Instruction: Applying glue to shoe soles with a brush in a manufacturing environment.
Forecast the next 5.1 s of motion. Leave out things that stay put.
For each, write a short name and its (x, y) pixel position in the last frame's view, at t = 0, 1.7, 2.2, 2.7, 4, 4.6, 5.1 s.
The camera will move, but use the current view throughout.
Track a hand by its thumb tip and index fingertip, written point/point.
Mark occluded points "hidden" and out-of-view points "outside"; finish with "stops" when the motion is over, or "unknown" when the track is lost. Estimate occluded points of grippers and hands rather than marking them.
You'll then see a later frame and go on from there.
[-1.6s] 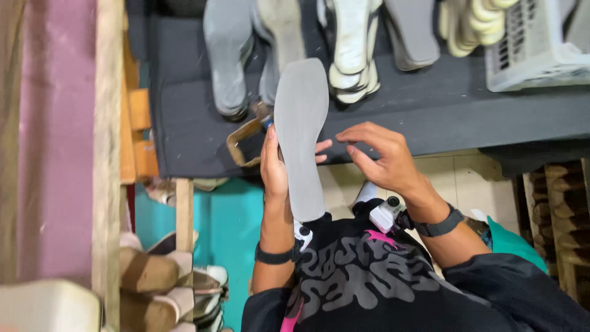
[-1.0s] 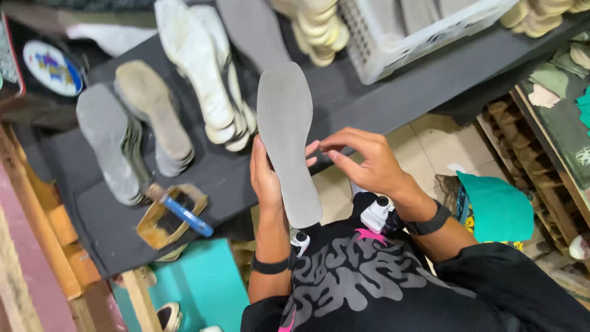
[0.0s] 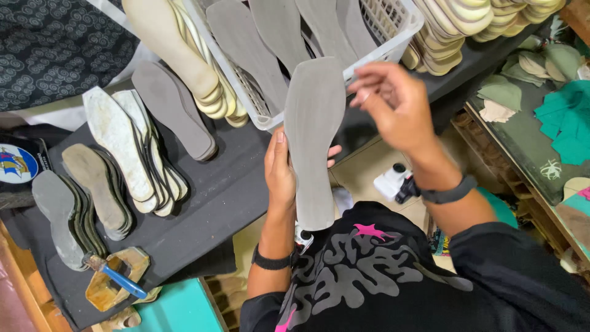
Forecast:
grey shoe sole: (174, 109) (174, 109) (174, 109) (174, 109) (200, 78) (89, 240) (110, 292)
left hand: (279, 134)/(302, 121) (297, 80)/(301, 58) (283, 82)/(287, 60) (214, 145)/(221, 126) (124, 246)/(133, 228) (96, 261)/(93, 238) (75, 319)/(97, 274)

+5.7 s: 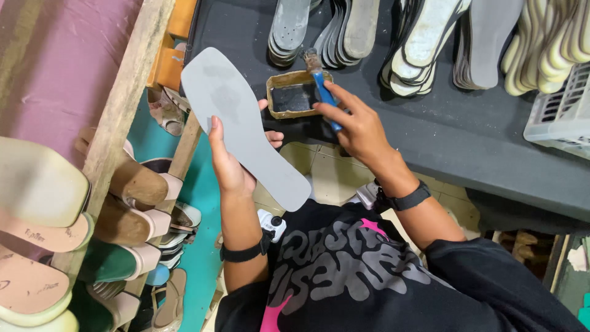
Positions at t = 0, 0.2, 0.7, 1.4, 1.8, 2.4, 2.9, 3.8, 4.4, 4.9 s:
grey shoe sole: (242, 129) (242, 130) (249, 131) (245, 138) (250, 138) (266, 134) (279, 132) (308, 118) (312, 113) (312, 109)
blue-handled glue brush: (324, 89) (336, 87) (334, 105) (329, 105) (342, 102) (349, 95) (380, 95) (390, 126) (400, 109) (408, 107)
left hand: (209, 120)/(247, 98) (213, 121)/(250, 100) (222, 120)/(257, 100) (230, 126)/(259, 108) (232, 124)/(263, 107) (227, 122)/(283, 106) (243, 114)/(295, 106) (274, 90)/(316, 95) (279, 82)/(318, 91) (278, 78)/(315, 84)
right hand: (334, 120)/(317, 105) (339, 108)/(335, 97) (335, 112)/(340, 104) (331, 110)/(335, 102) (349, 106)/(352, 98) (359, 99)/(356, 93) (384, 100)/(390, 89) (373, 140)/(375, 132) (369, 129)/(374, 120) (373, 123)/(380, 114)

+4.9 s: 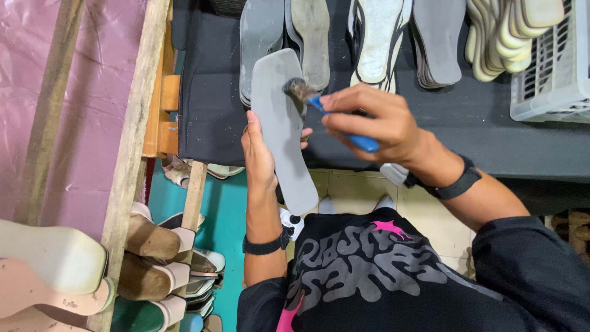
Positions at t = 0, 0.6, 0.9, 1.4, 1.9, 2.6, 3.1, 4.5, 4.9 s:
grey shoe sole: (281, 131) (279, 123) (280, 125) (285, 121) (283, 101) (293, 98) (295, 92) (271, 83) (257, 86)
blue-handled glue brush: (327, 113) (322, 140) (330, 145) (331, 158) (332, 171) (347, 171) (366, 170) (359, 179) (359, 166)
left hand: (247, 113)/(284, 109) (242, 111)/(275, 102) (246, 113)/(274, 107) (245, 101)/(284, 93) (249, 105)/(287, 95) (257, 95)/(297, 86) (258, 87)/(300, 79) (237, 90)/(275, 71) (225, 99)/(256, 72)
right hand: (327, 129)/(328, 121) (325, 155)/(324, 148) (335, 159)/(329, 152) (332, 170)/(329, 163) (338, 177)/(334, 172) (346, 179)/(344, 172) (361, 179)/(360, 173) (356, 189)/(354, 183) (355, 174)/(360, 170)

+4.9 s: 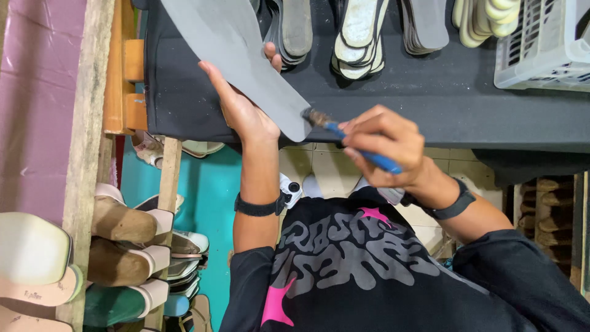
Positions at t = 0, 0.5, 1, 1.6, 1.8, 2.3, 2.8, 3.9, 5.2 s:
grey shoe sole: (236, 53) (238, 58) (277, 70) (275, 75) (290, 82) (277, 82) (270, 80) (324, 103) (392, 112)
blue-handled glue brush: (348, 139) (335, 148) (337, 108) (333, 155) (332, 118) (331, 166) (336, 170) (406, 57) (543, 87)
left hand: (200, 69)/(234, 38) (204, 76)/(235, 46) (236, 77)/(276, 53) (236, 74)/(282, 60) (251, 75)/(295, 65) (238, 77)/(282, 66) (227, 71)/(276, 57) (293, 91)/(331, 88) (370, 87)/(402, 98)
right hand: (344, 147)/(348, 143) (333, 149)/(336, 145) (332, 118)/(334, 109) (333, 169)/(330, 160) (327, 133)/(329, 124) (328, 178)/(327, 171) (329, 181)/(331, 175) (387, 77)/(398, 68) (516, 98)/(537, 88)

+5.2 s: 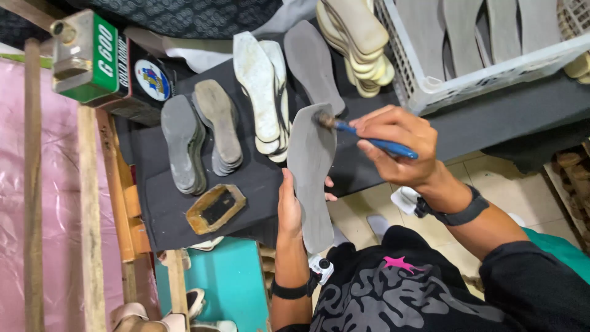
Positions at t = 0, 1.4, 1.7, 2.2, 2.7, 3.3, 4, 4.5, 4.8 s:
grey shoe sole: (311, 175) (324, 176) (331, 177) (331, 177) (329, 176) (327, 179) (313, 190) (270, 198) (259, 204)
blue-handled glue brush: (362, 135) (358, 173) (387, 124) (378, 149) (366, 184) (369, 192) (357, 182) (305, 236) (274, 218)
left hand: (282, 169)/(315, 161) (297, 182)/(326, 167) (305, 179)/(334, 167) (302, 177)/(334, 166) (292, 185)/(327, 169) (273, 203)/(321, 168) (273, 195)/(315, 176) (241, 202)/(275, 185) (227, 215)/(257, 195)
right hand: (354, 147)/(357, 139) (356, 172)/(360, 168) (379, 125)/(383, 120) (371, 152)/(376, 148) (361, 186)/(362, 179) (368, 199)/(369, 194) (358, 188)/(358, 180) (312, 244)/(306, 239) (282, 230)/(276, 226)

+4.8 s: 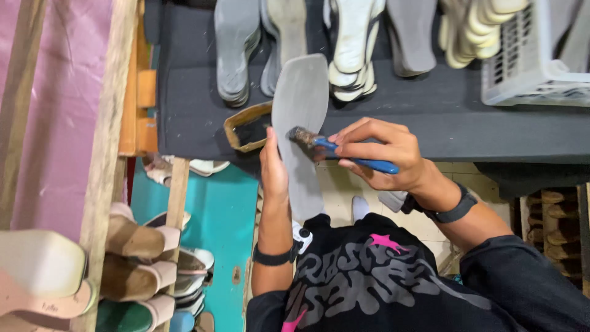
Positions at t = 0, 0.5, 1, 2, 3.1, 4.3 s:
grey shoe sole: (300, 134) (285, 132) (210, 138) (191, 139) (291, 129) outside
blue-handled glue brush: (340, 151) (322, 160) (301, 192) (262, 117) (244, 114) (244, 114)
left hand: (265, 130)/(298, 125) (249, 130)/(287, 123) (176, 146)/(213, 129) (158, 149)/(191, 130) (256, 120)/(297, 117) (569, 9)/(566, 18)
right hand: (338, 168)/(337, 159) (318, 175)/(317, 166) (301, 205)/(295, 196) (262, 130)/(255, 121) (345, 126)/(332, 104) outside

